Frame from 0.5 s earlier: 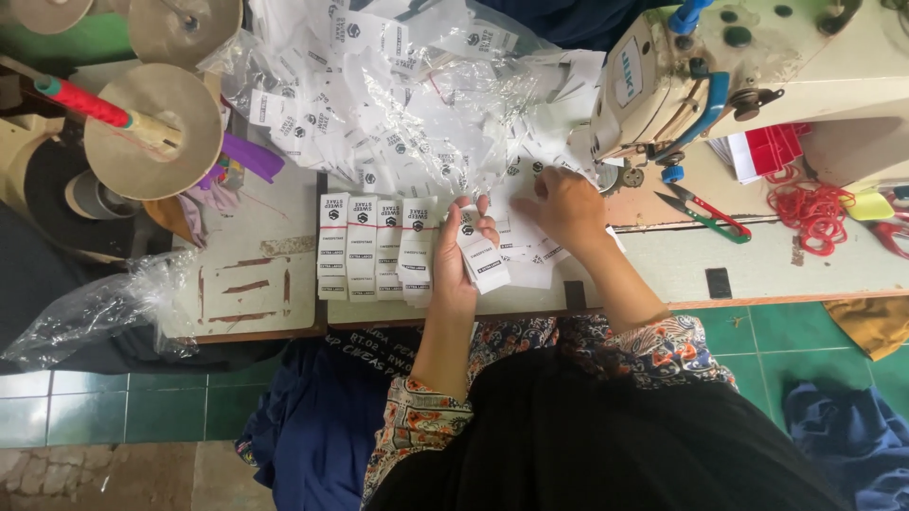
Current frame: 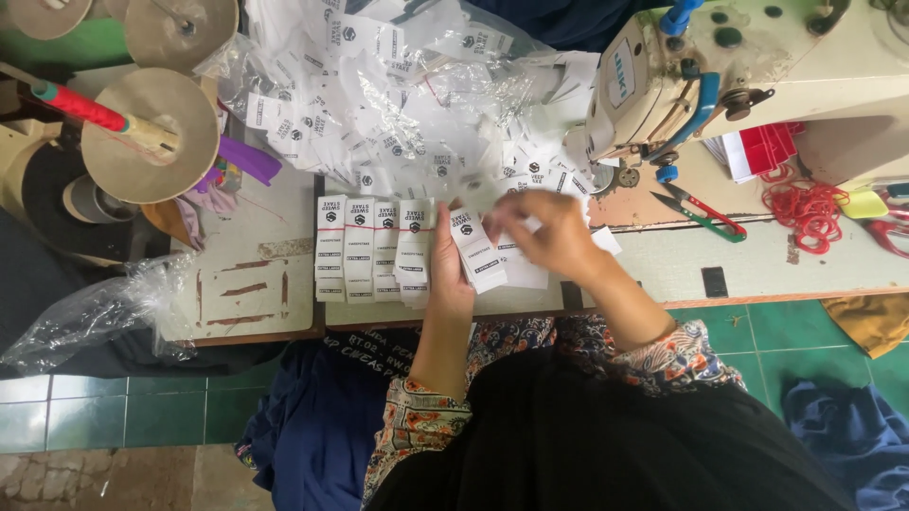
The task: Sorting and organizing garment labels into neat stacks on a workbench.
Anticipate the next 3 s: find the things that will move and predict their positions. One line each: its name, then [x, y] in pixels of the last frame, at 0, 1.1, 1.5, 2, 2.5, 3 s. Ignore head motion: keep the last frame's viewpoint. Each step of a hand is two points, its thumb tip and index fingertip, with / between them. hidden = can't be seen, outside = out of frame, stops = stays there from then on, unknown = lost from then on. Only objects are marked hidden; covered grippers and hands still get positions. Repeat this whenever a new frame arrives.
stack of white garment labels: [477, 251] [480, 252] [479, 252] [484, 263] [478, 251] [485, 270]
single white garment label: hidden [511, 195] [497, 218] [483, 260] [478, 250] hidden
single white garment label: hidden hidden hidden hidden [517, 182] [480, 258]
left hand: [441, 207]/[459, 200] [446, 207]/[464, 195] [444, 206]/[465, 194] [457, 208]/[470, 194] [442, 207]/[461, 199] [449, 210]/[480, 197]
right hand: [490, 219]/[486, 220] [526, 189]/[525, 182] [503, 216]/[492, 213] [484, 192]/[479, 176] [523, 192]/[521, 170] [475, 225]/[457, 226]

